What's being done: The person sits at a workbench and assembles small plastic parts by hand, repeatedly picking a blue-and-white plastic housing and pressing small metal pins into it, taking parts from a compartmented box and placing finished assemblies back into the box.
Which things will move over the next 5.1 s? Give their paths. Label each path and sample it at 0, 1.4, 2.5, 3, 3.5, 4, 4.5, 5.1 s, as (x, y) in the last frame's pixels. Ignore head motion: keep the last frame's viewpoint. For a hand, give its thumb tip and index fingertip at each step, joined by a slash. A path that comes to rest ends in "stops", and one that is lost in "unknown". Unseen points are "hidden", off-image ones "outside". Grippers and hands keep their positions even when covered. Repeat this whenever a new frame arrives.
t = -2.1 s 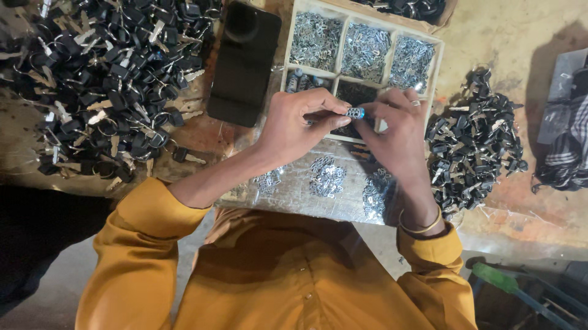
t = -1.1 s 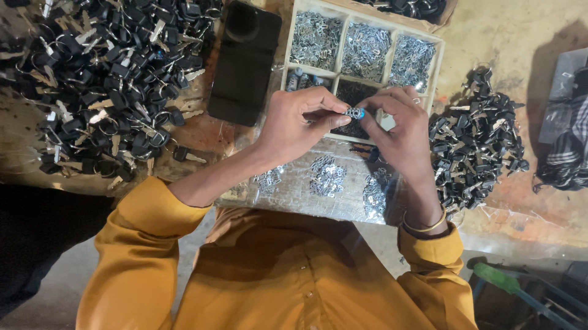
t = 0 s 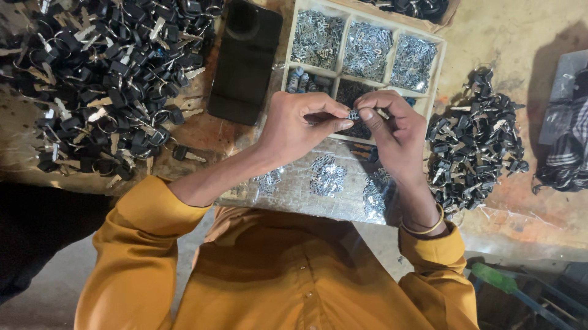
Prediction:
blue-capped lock cylinder: (353, 115) (352, 119) (347, 130) (307, 215) (314, 210) (318, 209) (313, 211) (304, 204)
left hand: (346, 122)/(346, 112) (346, 125)/(347, 116) (336, 134)/(337, 128) (299, 220)/(299, 205) (307, 219)/(307, 207) (308, 220)/(310, 210) (306, 220)/(305, 209) (298, 213)/(296, 201)
right hand: (362, 112)/(363, 105) (359, 119)/(356, 109) (361, 183)/(375, 171) (336, 222)/(368, 195) (337, 220)/(338, 216) (325, 218)/(335, 208) (344, 220)/(358, 203) (339, 223)/(355, 202)

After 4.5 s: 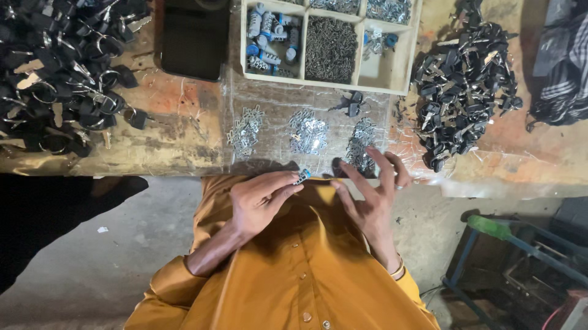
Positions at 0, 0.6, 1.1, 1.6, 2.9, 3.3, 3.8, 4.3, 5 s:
blue-capped lock cylinder: (301, 176) (292, 169) (293, 168) (300, 166) (296, 167) (299, 168) (246, 164) (264, 165) (289, 166)
left hand: (295, 186)/(293, 175) (286, 180)/(282, 167) (287, 179)/(284, 167) (295, 177)/(293, 163) (294, 176)/(291, 162) (296, 177)/(294, 162) (245, 174)/(236, 163) (261, 177)/(253, 164) (284, 176)/(280, 162)
right hand: (335, 183)/(347, 163) (331, 186)/(344, 162) (336, 186)/(334, 182) (310, 174)/(317, 163) (316, 168)/(318, 163) (309, 174)/(320, 162) (273, 177)/(269, 151) (284, 183)/(289, 158) (321, 171)/(319, 162)

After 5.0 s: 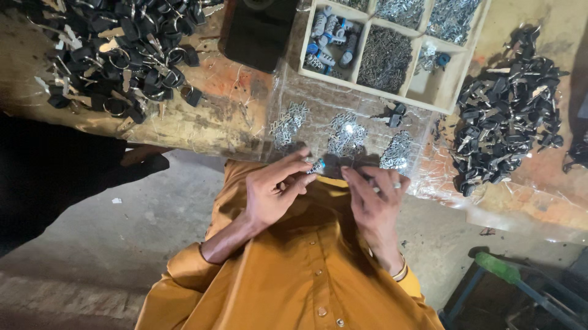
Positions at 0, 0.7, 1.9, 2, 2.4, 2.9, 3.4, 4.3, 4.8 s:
blue-capped lock cylinder: (316, 167) (324, 166) (321, 171) (321, 171) (321, 170) (325, 169) (334, 179) (330, 169) (332, 173)
left hand: (309, 176)/(309, 161) (315, 176)/(317, 159) (315, 182)/(314, 168) (315, 181)/(314, 167) (316, 181)/(315, 166) (319, 178)/(316, 165) (321, 189)/(325, 178) (319, 181)/(322, 167) (318, 186)/(326, 177)
right hand: (345, 177)/(346, 168) (329, 175)/(337, 159) (342, 190)/(371, 161) (344, 189)/(372, 161) (357, 193)/(356, 184) (332, 180)/(341, 178) (338, 195)/(344, 181) (337, 178)/(345, 174) (335, 184)/(347, 172)

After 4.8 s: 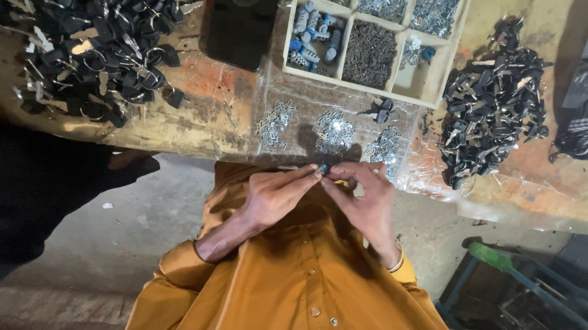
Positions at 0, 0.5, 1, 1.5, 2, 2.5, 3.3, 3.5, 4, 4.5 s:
blue-capped lock cylinder: (322, 171) (314, 182) (313, 183) (309, 195) hidden hidden hidden hidden hidden hidden
black-headed key set: (381, 110) (381, 112) (338, 184) (321, 199) hidden hidden hidden hidden hidden hidden
left hand: (310, 185)/(316, 175) (311, 189)/(313, 179) (307, 184)/(312, 174) (306, 198)/(287, 189) (313, 213)/(306, 204) (292, 176)/(291, 172) (323, 64)/(320, 55) stops
right hand: (326, 182)/(338, 169) (370, 127)/(380, 115) (337, 188)/(340, 177) (322, 203)/(320, 199) outside (449, 89)/(458, 71) (460, 128)/(461, 115) (458, 133)/(463, 114) (463, 117)/(469, 109) (488, 116)/(490, 130)

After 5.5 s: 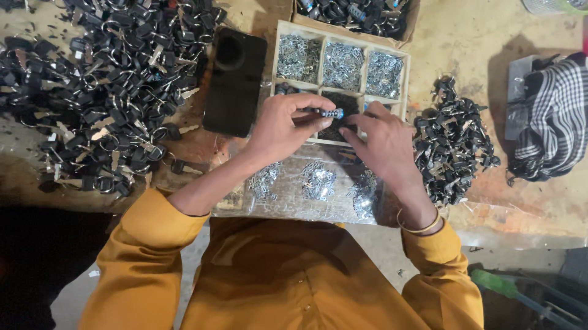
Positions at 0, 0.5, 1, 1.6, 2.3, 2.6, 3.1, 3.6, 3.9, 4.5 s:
right hand: (345, 131)/(351, 124) (352, 112)/(355, 102) (345, 122)/(339, 114) (346, 126)/(345, 110) (343, 125)/(345, 116) (347, 122)/(350, 112) (342, 125)/(342, 116) (339, 124)/(338, 116) (340, 127)/(339, 117) (354, 113)/(360, 110)

